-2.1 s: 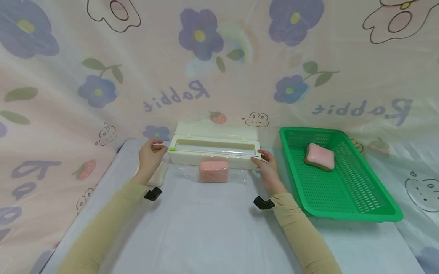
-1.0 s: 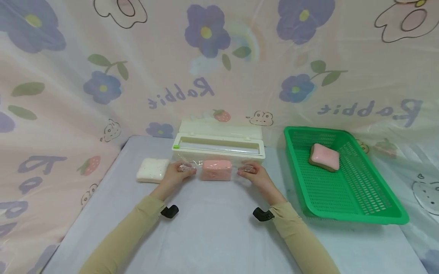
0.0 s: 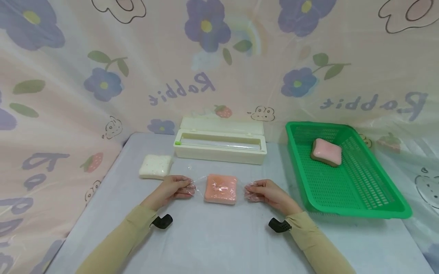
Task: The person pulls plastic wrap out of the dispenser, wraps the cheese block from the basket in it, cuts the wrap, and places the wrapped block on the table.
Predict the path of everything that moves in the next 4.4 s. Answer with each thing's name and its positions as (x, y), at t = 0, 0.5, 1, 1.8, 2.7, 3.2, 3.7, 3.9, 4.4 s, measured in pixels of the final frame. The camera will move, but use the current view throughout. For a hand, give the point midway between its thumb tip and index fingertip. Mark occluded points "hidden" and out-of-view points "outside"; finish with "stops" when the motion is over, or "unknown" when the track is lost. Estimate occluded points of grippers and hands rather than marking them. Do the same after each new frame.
left hand: (193, 184) (186, 183) (198, 199) (208, 186) (212, 181) stops
right hand: (249, 191) (258, 179) (241, 166) (241, 192) (231, 216) (218, 219) (215, 218) (218, 214) (220, 199)

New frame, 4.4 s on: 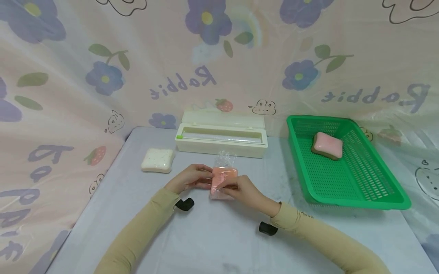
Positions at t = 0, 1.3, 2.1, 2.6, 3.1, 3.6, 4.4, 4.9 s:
left hand: (215, 176) (215, 175) (214, 175) (214, 174) (214, 171) (216, 164) (220, 195) (213, 160)
right hand: (221, 192) (236, 184) (226, 204) unknown

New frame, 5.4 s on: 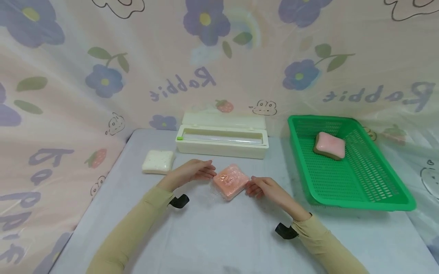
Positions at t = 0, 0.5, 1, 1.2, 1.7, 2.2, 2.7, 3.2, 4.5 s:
left hand: (215, 168) (215, 179) (213, 178) (217, 178) (221, 177) stops
right hand: (251, 184) (245, 173) (245, 187) (241, 201) (234, 214) (232, 210) (231, 209) (229, 186) (240, 172)

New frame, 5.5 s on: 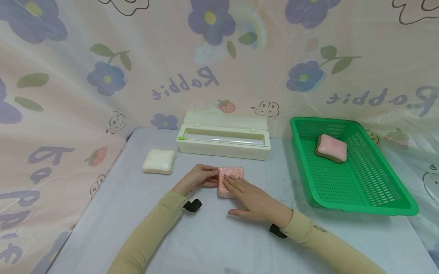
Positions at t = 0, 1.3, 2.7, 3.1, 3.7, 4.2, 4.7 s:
pink cheese block in plastic wrap: (231, 182) (224, 174) (168, 188) (158, 186) (153, 185) (156, 187) (156, 187)
left hand: (221, 173) (214, 171) (155, 186) (144, 184) (137, 183) (149, 160) (184, 142)
right hand: (228, 198) (232, 184) (189, 187) (181, 184) (176, 182) (204, 172) (235, 146)

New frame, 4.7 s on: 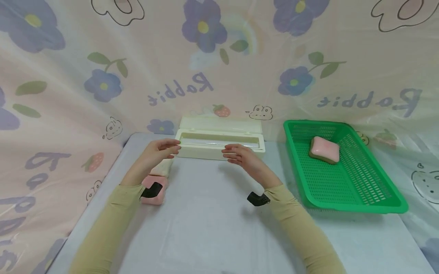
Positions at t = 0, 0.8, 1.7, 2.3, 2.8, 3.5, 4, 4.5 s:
left hand: (180, 146) (185, 132) (194, 137) (193, 140) (194, 141) (198, 135) (194, 136) (193, 135)
right hand: (230, 149) (258, 129) (253, 144) (250, 147) (251, 147) (255, 138) (251, 142) (252, 139)

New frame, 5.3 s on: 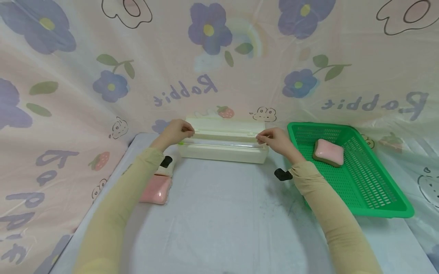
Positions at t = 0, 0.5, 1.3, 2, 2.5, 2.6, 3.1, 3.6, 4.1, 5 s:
clear plastic wrap sheet: (225, 139) (226, 138) (225, 137) (225, 135) (225, 135) (225, 135) (223, 138) (222, 148) (219, 169) (219, 184)
left hand: (195, 133) (194, 130) (191, 129) (188, 126) (183, 126) (182, 126) (178, 128) (172, 143) (171, 183) (181, 210)
right hand: (260, 138) (263, 136) (267, 135) (273, 133) (275, 136) (276, 136) (277, 144) (278, 161) (268, 197) (259, 221)

